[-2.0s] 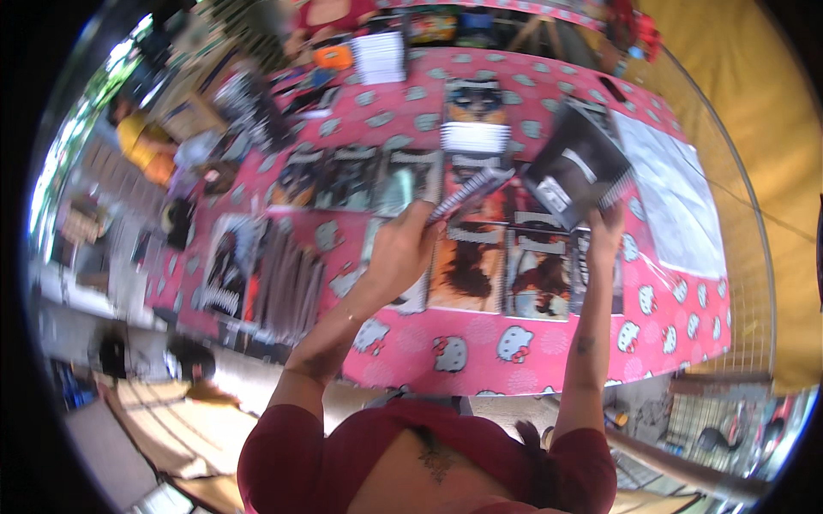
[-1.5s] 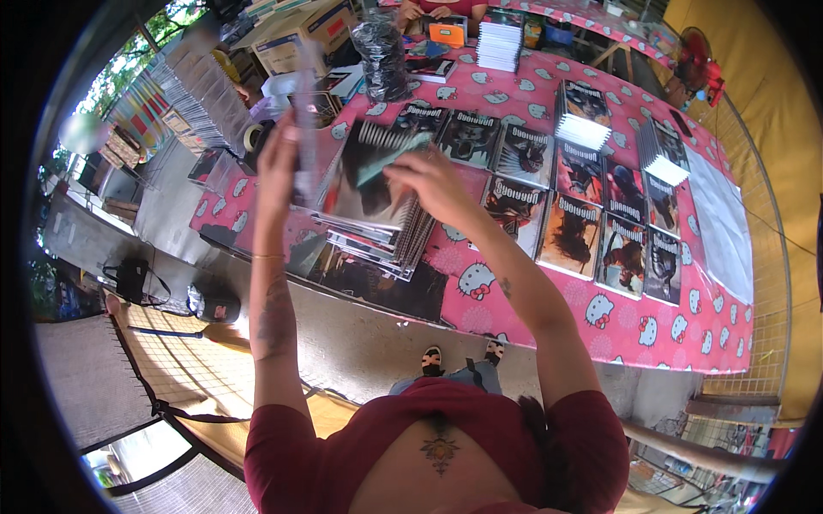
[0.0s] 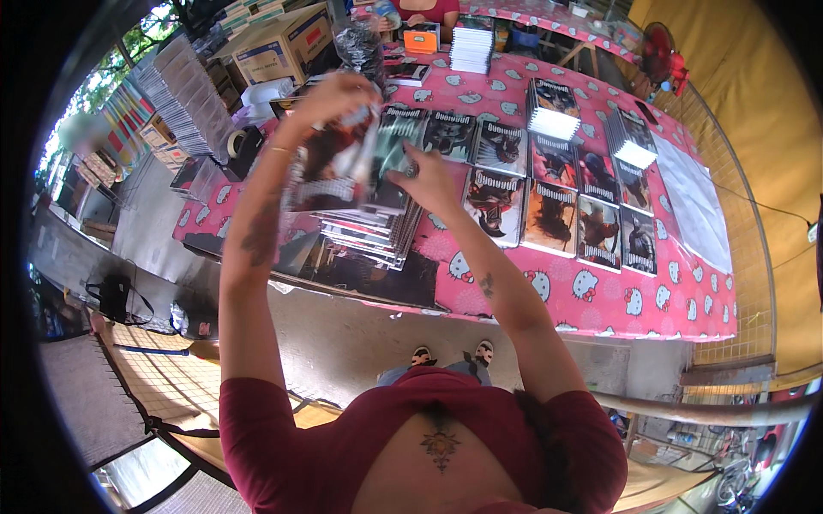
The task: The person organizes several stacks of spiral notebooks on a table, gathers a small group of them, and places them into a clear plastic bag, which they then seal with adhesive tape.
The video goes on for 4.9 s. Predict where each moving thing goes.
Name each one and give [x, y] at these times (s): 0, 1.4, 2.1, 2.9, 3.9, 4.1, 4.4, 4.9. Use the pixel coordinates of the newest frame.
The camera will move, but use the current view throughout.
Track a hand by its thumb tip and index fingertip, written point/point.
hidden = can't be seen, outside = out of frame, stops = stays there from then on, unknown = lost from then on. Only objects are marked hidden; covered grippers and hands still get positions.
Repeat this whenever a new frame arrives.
bearded warrior notebook: [396, 122] [396, 122] [366, 83] [360, 163] [346, 155] [346, 155] [346, 155] hidden
teal masked warrior notebook: [447, 135] [447, 135] [416, 89] hidden hidden hidden hidden hidden
feather headdress notebook: [500, 146] [500, 146] [500, 146] [500, 146] [500, 146] [490, 150] [501, 77] [309, 156]
red samurai notebook: [553, 162] [553, 162] [553, 162] [553, 162] [553, 162] [537, 162] [555, 148] [374, 159]
left hand: [372, 102]/[372, 93] [349, 113]/[346, 91] [343, 91]/[341, 86] [340, 142]/[342, 135] [485, 155]/[474, 147] [471, 158]/[459, 156] [490, 79]/[483, 74] [353, 65]/[369, 47]
right hand: [389, 176]/[410, 143] [425, 155]/[435, 136] [432, 123]/[438, 115] [405, 118]/[422, 123] [544, 165]/[569, 159] [534, 176]/[561, 157] [565, 151]/[580, 133] [383, 161]/[395, 120]

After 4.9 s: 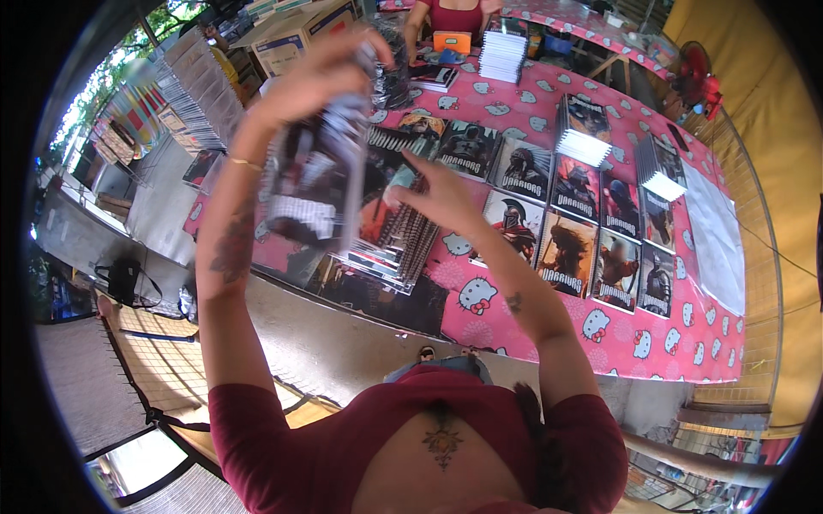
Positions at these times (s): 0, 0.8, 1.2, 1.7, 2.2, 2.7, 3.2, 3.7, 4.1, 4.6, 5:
feather headdress notebook: [315, 180] [329, 189] [329, 189] hidden hidden hidden hidden hidden hidden hidden hidden
hooded figure notebook: [620, 206] [619, 207] [620, 176] [324, 126] [378, 182] [378, 182] hidden hidden hidden hidden hidden
cloaked warrior notebook: [657, 221] [651, 221] [680, 215] [377, 166] [390, 177] hidden hidden hidden hidden hidden hidden
archer notebook: [616, 270] [616, 270] [616, 270] [616, 270] [616, 270] [586, 186] [357, 155] [351, 172] [351, 172] hidden hidden
gray knight notebook: [656, 280] [656, 280] [656, 280] [656, 280] [656, 280] [645, 253] [408, 180] [409, 174] [409, 174] hidden hidden
Spartan helmet notebook: [512, 227] [512, 227] [512, 227] [512, 227] [512, 227] [512, 227] [512, 227] [505, 236] [232, 167] [362, 174] [362, 174]
orange warrior notebook: [567, 253] [567, 253] [567, 253] [567, 253] [567, 253] [567, 253] [567, 253] [569, 259] [523, 125] [413, 165] [413, 165]
teal masked warrior notebook: [468, 149] [468, 149] [468, 149] [468, 149] [468, 149] [468, 149] [468, 149] [468, 149] [468, 149] [468, 149] [477, 134]
left hand: [364, 84]/[385, 61] [606, 220]/[592, 207] [582, 193]/[582, 157] [309, 145]/[302, 126] [584, 306]/[596, 273] [520, 209]/[521, 195] [344, 212]/[343, 165] [493, 274]/[502, 255] [254, 236]/[260, 205] [285, 116]/[296, 100] [377, 173]/[377, 170]
right hand: [397, 188]/[413, 141] [658, 237]/[675, 242] [683, 244]/[704, 224] [398, 201]/[414, 160] [609, 269]/[626, 263] [660, 258]/[665, 250] [445, 180]/[415, 160] [542, 251]/[554, 244] [552, 165]/[554, 134] [461, 166]/[458, 143] [493, 148]/[495, 141]

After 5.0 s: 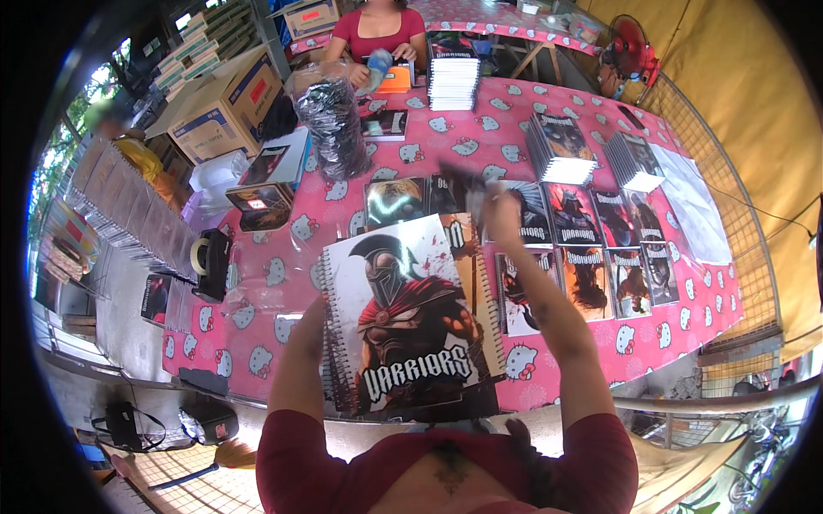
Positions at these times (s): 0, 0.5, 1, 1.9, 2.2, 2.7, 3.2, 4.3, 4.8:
bearded warrior notebook: [396, 203] [258, 135] [410, 319] [410, 319] [410, 319] hidden hidden hidden hidden
teal masked warrior notebook: [465, 190] [405, 296] [449, 233] hidden hidden hidden hidden hidden hidden
feather headdress notebook: [527, 212] [527, 212] [527, 212] [494, 208] [566, 178] [367, 270] [437, 301] [437, 301] hidden
red samurai notebook: [575, 216] [575, 216] [568, 209] [690, 186] [750, 246] [498, 329] hidden hidden hidden
hooded figure notebook: [616, 218] [616, 218] [616, 218] [616, 218] [616, 218] [616, 218] [616, 218] [644, 205] [227, 287]
cloaked warrior notebook: [646, 216] [646, 216] [646, 216] [646, 216] [646, 216] [646, 216] [646, 216] [674, 226] [426, 317]
left hand: [355, 257]/[352, 253] [262, 243]/[247, 191] [557, 399]/[562, 374] [483, 227]/[458, 221] [548, 229]/[531, 217] [332, 357]/[324, 314] [611, 266]/[613, 247] [638, 236]/[631, 230] [173, 298]/[157, 251]
right hand: [486, 201]/[485, 193] [473, 226]/[433, 218] [539, 215]/[550, 204] [675, 220]/[679, 209] [730, 269]/[735, 256] [492, 262]/[467, 267] [591, 228]/[602, 215] [668, 249]/[670, 244] [478, 261]/[440, 284]

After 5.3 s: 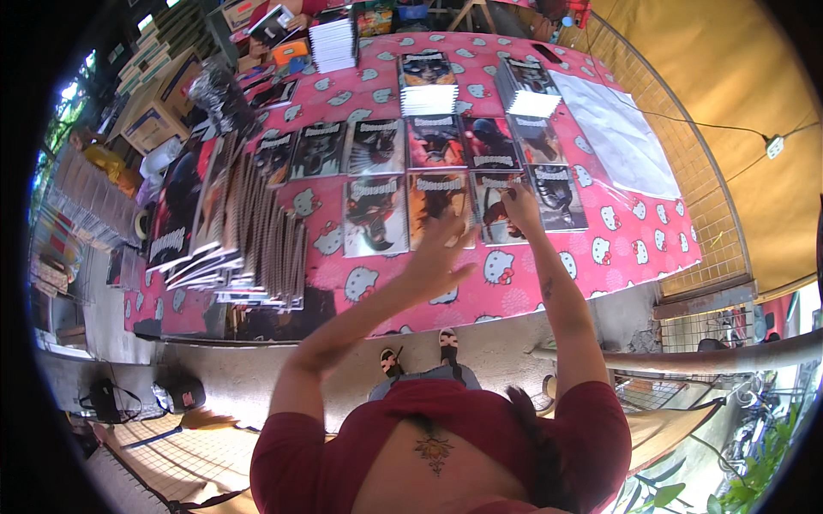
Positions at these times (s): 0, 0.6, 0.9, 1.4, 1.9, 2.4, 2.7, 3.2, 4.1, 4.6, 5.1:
archer notebook: [502, 208] [457, 229] [98, 302] [168, 212] [168, 212] hidden hidden hidden hidden hidden hidden
gray knight notebook: [557, 197] [562, 165] [297, 101] [190, 184] [190, 184] [190, 184] hidden hidden hidden hidden hidden
Spartan helmet notebook: [375, 215] [375, 215] [375, 215] [375, 215] [364, 220] [111, 241] [112, 238] [238, 256] [238, 256] hidden hidden
orange warrior notebook: [437, 206] [437, 206] [437, 206] [437, 206] [437, 207] [229, 66] [171, 195] [203, 176] stops
bearded warrior notebook: [274, 157] [274, 157] [274, 157] [274, 157] [274, 157] [274, 157] hidden hidden [133, 181] [155, 227] [155, 227]
teal masked warrior notebook: [319, 149] [319, 149] [319, 149] [319, 149] [319, 149] [319, 149] [319, 149] [282, 155] [138, 200] [181, 176] [181, 176]
left hand: [472, 257]/[478, 222] [373, 187]/[384, 168] unknown
right hand: [503, 194]/[509, 183] [576, 182]/[594, 156] [370, 113]/[389, 60] [412, 228]/[418, 184] [461, 245]/[451, 230] [294, 111]/[283, 89] [198, 223]/[189, 207] [332, 183]/[328, 172] [181, 246]/[172, 204] [441, 157]/[465, 143] [456, 134]/[467, 117]

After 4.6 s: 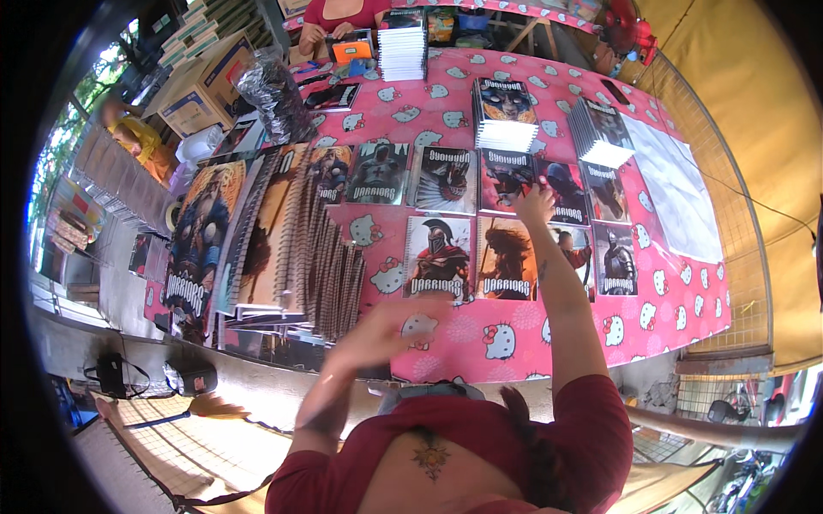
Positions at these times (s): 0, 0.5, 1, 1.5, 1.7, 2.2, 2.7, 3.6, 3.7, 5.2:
feather headdress notebook: [445, 179] [433, 170] [378, 196] [65, 224] [170, 157] [258, 156] [247, 202] [220, 227] [222, 226] hidden
red samurai notebook: [507, 181] [516, 175] [549, 78] [216, 237] [221, 249] [215, 266] [230, 273] [216, 293] [219, 292] hidden
hooded figure notebook: [563, 191] [563, 191] [563, 191] [563, 191] [563, 191] [563, 191] [563, 191] [563, 191] [563, 191] [588, 173]
cloaked warrior notebook: [604, 193] [604, 193] [604, 193] [604, 193] [604, 193] [604, 193] [604, 193] [604, 193] [604, 193] [634, 203]
left hand: [421, 339]/[427, 306] [415, 169]/[404, 167] [269, 167]/[246, 145] unknown
right hand: [510, 196]/[535, 184] [530, 175]/[542, 157] [581, 87]/[581, 64] [264, 219]/[262, 176] [265, 217]/[267, 176] [272, 231]/[275, 181] [292, 218]/[297, 181] [232, 217]/[291, 157] [230, 219]/[290, 157] [655, 214]/[643, 199]

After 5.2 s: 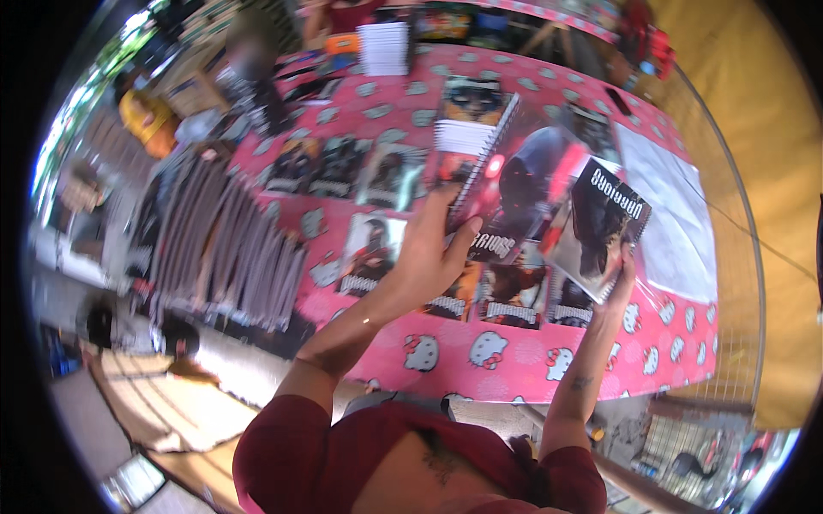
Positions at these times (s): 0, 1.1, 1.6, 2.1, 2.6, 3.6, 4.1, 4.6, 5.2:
hooded figure notebook: [517, 186] [150, 215] stops
cloaked warrior notebook: [595, 229] [174, 212] stops
archer notebook: [512, 289] [512, 289] [509, 281] [485, 380] [485, 380] hidden hidden hidden hidden
gray knight notebook: [572, 302] [572, 302] [551, 351] [493, 434] [493, 434] hidden hidden hidden hidden
orange warrior notebook: [453, 293] [453, 293] [453, 293] [453, 293] [472, 306] [457, 389] [457, 389] [457, 389] hidden
Spartan helmet notebook: [373, 254] [373, 254] [373, 254] [373, 254] [360, 281] [495, 349] [495, 349] [495, 349] hidden
teal masked warrior notebook: [338, 167] [338, 167] [338, 167] [338, 167] [338, 167] [338, 167] [402, 166] [546, 360] [507, 357]
bearded warrior notebook: [293, 164] [293, 164] [293, 164] [293, 164] [293, 164] [293, 164] [293, 164] [305, 169] [380, 169]
left hand: [470, 222]/[454, 186] [413, 358]/[420, 330] [495, 294]/[492, 269] [453, 322]/[442, 299] [431, 282]/[426, 255] [370, 184]/[350, 175] [413, 204]/[416, 194] [331, 172]/[310, 167] [398, 196]/[367, 160]
right hand: [623, 246]/[613, 226] [521, 264]/[549, 253] [552, 360]/[556, 345] [552, 333]/[549, 323] [496, 312]/[502, 292] [563, 383]/[568, 376] [494, 306]/[513, 284] [559, 374]/[564, 363] [524, 379]/[546, 374]

